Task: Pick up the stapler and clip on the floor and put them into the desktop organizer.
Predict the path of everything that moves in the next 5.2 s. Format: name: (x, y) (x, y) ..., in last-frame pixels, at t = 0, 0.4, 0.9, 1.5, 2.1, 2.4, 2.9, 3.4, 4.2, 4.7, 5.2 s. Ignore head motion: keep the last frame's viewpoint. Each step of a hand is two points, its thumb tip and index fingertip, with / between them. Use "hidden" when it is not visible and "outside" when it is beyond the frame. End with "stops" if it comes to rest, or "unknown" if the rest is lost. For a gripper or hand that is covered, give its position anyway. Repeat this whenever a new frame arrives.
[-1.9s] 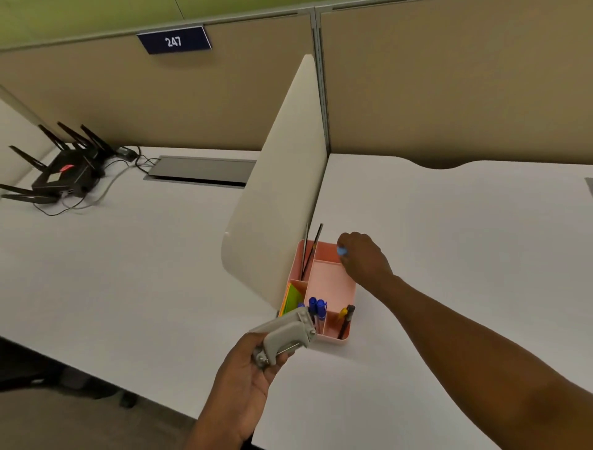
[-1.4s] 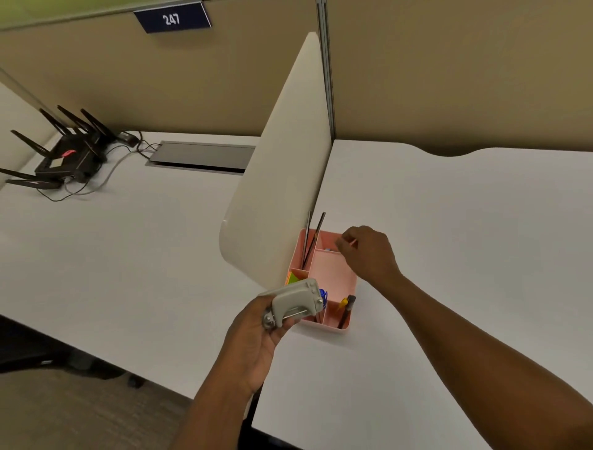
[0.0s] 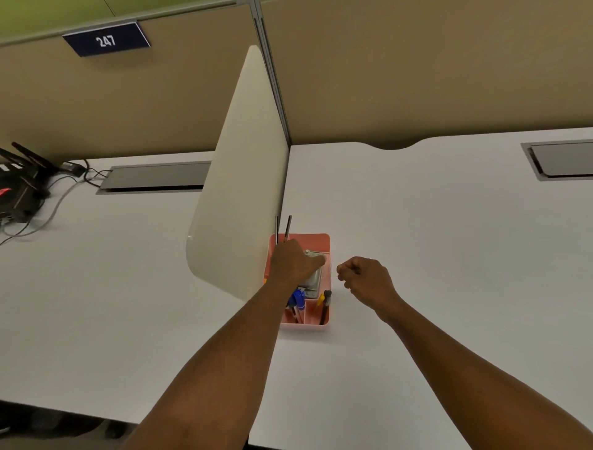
left hand: (321, 254)/(305, 259) (313, 247)/(292, 253) (297, 407)/(276, 379) outside outside outside outside outside outside outside outside
right hand: (341, 267)/(340, 273) (375, 305)/(375, 317) outside/(384, 441) outside outside outside outside outside outside outside outside

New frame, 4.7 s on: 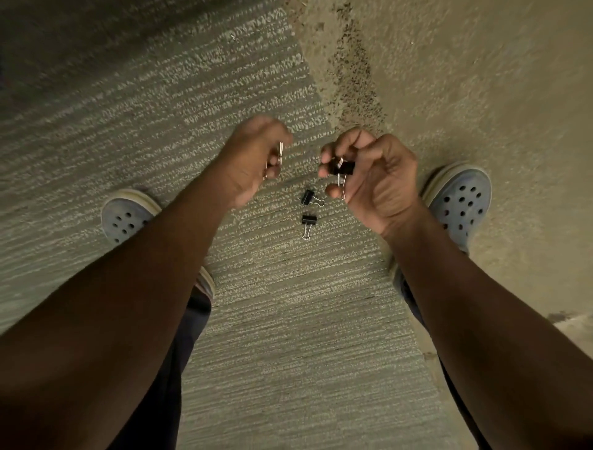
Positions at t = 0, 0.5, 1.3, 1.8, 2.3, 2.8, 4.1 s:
black binder clip: (309, 197) (309, 197) (286, 183) hidden hidden hidden hidden
black binder clip: (309, 222) (306, 235) (306, 234) hidden hidden hidden hidden
left hand: (289, 137)/(287, 138) (301, 127)/(283, 128) (300, 180)/(285, 186) unknown
right hand: (355, 149)/(343, 149) (300, 219)/(326, 234) (296, 232)/(313, 226) unknown

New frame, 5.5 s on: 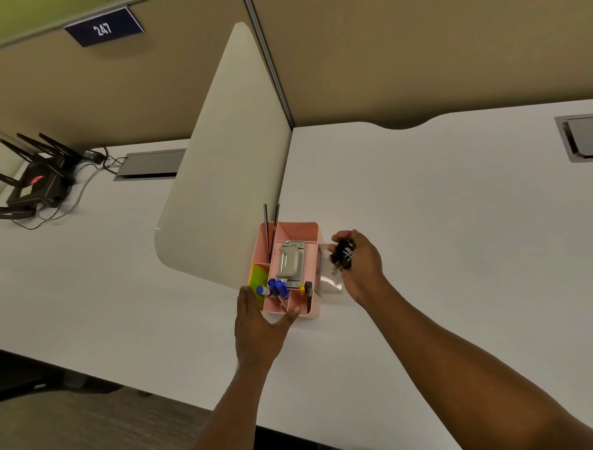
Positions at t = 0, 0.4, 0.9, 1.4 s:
right hand: (348, 238)/(337, 238) (330, 234)/(319, 236) (311, 258)/(322, 280) (340, 259)/(338, 269)

